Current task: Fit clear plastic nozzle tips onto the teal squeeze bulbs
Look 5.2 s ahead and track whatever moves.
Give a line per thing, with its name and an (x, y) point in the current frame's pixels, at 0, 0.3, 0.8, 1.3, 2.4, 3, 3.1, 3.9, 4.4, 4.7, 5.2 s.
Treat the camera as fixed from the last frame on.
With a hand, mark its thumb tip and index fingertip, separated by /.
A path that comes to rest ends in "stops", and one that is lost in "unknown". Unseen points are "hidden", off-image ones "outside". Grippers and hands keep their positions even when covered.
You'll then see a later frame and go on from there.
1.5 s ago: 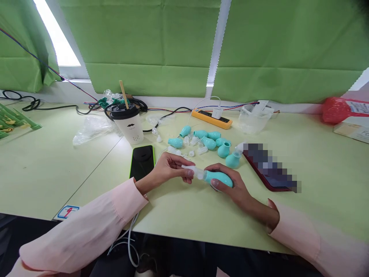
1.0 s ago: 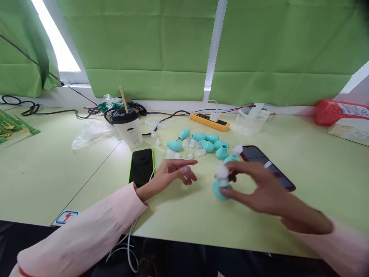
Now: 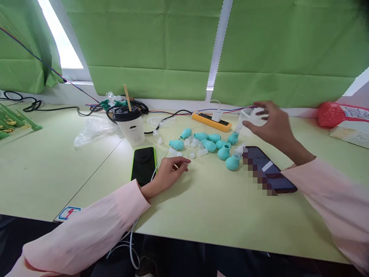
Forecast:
teal squeeze bulb: (209, 145) (209, 145) (205, 143) (197, 155) (211, 172) (204, 158) (197, 153) (194, 152) stops
clear plastic nozzle connector: (202, 152) (202, 152) hidden hidden (199, 150) (192, 153) (190, 155) (193, 156) (204, 175) (205, 177) (204, 180)
left hand: (188, 164)/(192, 164) (188, 168)/(192, 166) (182, 168)/(188, 165) (185, 166)/(187, 156) (198, 152)/(200, 150) (190, 148)/(196, 145) (189, 151)/(195, 148) (190, 152)/(193, 153) (203, 170)/(204, 175) (204, 171)/(206, 178) (204, 170)/(206, 180)
right hand: (244, 123)/(253, 104) (220, 144)/(209, 133) (211, 152)/(203, 146) (202, 161)/(189, 154) (211, 180)/(209, 166) (205, 171)/(196, 168) (200, 168)/(192, 167) (194, 163)/(193, 165) (210, 173)/(202, 174) (209, 175)/(202, 175) (208, 180)/(203, 173)

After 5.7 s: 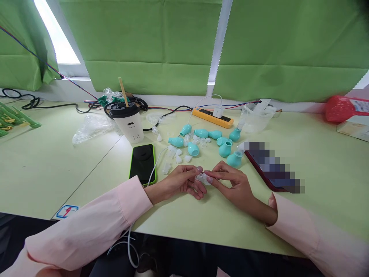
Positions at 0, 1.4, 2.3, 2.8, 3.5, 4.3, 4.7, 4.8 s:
left hand: (203, 168)/(206, 180) (203, 170)/(203, 180) (203, 172)/(203, 181) (204, 173)/(207, 183) (202, 179)/(201, 180) (209, 193)/(211, 185) (207, 181)/(213, 176) (207, 179)/(212, 174)
right hand: (210, 179)/(203, 173) (209, 186)/(199, 183) (210, 183)/(199, 178) (206, 188)/(202, 180) (209, 163)/(201, 153) (190, 162)/(188, 157) (193, 163)/(193, 159) (193, 163)/(194, 159)

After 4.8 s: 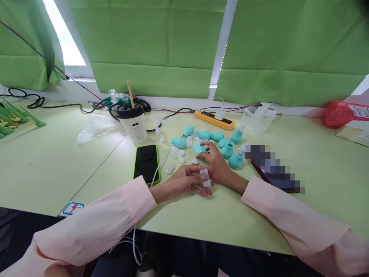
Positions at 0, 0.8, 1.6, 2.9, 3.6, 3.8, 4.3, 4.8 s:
teal squeeze bulb: (199, 150) (223, 174) (225, 179) (227, 186) (225, 185) (224, 184) (223, 184) (229, 175)
clear plastic nozzle connector: (205, 178) (200, 173) (203, 180) (209, 186) (209, 187) (209, 187) (209, 186) (211, 172)
left hand: (211, 179)/(215, 174) (208, 182)/(207, 171) (201, 186)/(206, 177) (209, 192)/(212, 185) (208, 191)/(207, 185) (205, 189)/(209, 181) (203, 187)/(210, 180) (209, 175)/(211, 157)
right hand: (196, 164)/(197, 160) (221, 179)/(222, 169) (220, 185)/(218, 175) (220, 192)/(219, 181) (219, 191)/(215, 182) (218, 191)/(214, 182) (217, 191)/(214, 182) (218, 180)/(219, 178)

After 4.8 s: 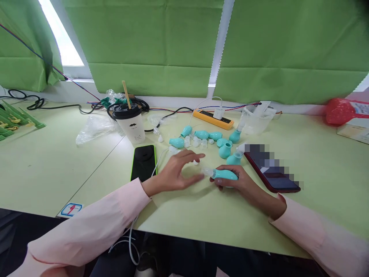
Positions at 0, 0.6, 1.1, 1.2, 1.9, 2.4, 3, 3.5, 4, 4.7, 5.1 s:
teal squeeze bulb: (225, 175) (225, 184) (226, 186) (225, 186) (225, 188) (224, 192) (221, 195) (207, 148) (209, 151) stops
clear plastic nozzle connector: (208, 172) (217, 171) (212, 176) (212, 176) (212, 177) (212, 176) (211, 176) (209, 139) (211, 143) stops
translucent cone nozzle tip: (196, 162) (200, 164) (203, 167) (203, 168) (205, 169) (207, 169) (205, 168) (207, 131) (213, 136) stops
left hand: (205, 176)/(207, 158) (204, 168)/(203, 161) (207, 169)/(210, 173) (207, 170)/(211, 173) (209, 173)/(215, 179) (207, 167)/(210, 177) (210, 172)/(214, 177) (212, 136)/(208, 129) (216, 141)/(216, 139) (214, 140)/(213, 135) (188, 130)/(188, 126)
right hand: (215, 181)/(216, 179) (218, 180)/(217, 176) (214, 183)/(210, 181) (213, 185)/(208, 182) (213, 183)/(207, 183) (212, 178)/(206, 179) (212, 178)/(206, 184) (208, 188)/(206, 180) (207, 190)/(206, 184) stops

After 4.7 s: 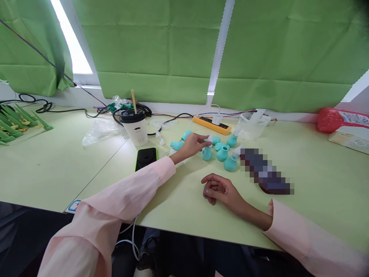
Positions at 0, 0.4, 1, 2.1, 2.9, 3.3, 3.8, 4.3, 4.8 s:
left hand: (212, 144)/(211, 139) (188, 134)/(188, 131) (172, 155)/(176, 152) (180, 159)/(179, 155) (178, 158)/(180, 153) (178, 155)/(178, 153) (178, 159)/(179, 154) (181, 152)/(179, 152) (182, 154)/(180, 155)
right hand: (204, 190)/(204, 185) (204, 190)/(204, 185) (206, 195)/(204, 196) (185, 166)/(183, 162) (188, 167)/(185, 161) (186, 163)/(186, 156) (188, 165)/(186, 160) (186, 164)/(185, 158) (188, 161)/(186, 160)

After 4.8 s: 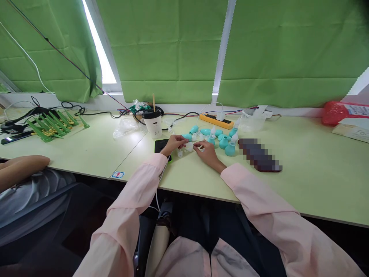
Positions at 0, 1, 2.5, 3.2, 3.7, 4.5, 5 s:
clear plastic nozzle connector: hidden (188, 138) (195, 149) (201, 159) (202, 158) (201, 158) (200, 156)
small translucent plastic insert: hidden (188, 152) (199, 151) (205, 156) (205, 156) (204, 157) (202, 156)
left hand: (189, 140)/(188, 142) (186, 136)/(189, 133) (196, 155)/(202, 145) (200, 158)/(208, 154) (203, 157)/(208, 155) (202, 156)/(207, 154) (201, 156)/(206, 152)
right hand: (194, 146)/(193, 146) (190, 153)/(186, 152) (200, 152)/(199, 150) (207, 158)/(205, 157) (207, 160)/(206, 157) (208, 161)/(203, 156) (207, 163)/(200, 156)

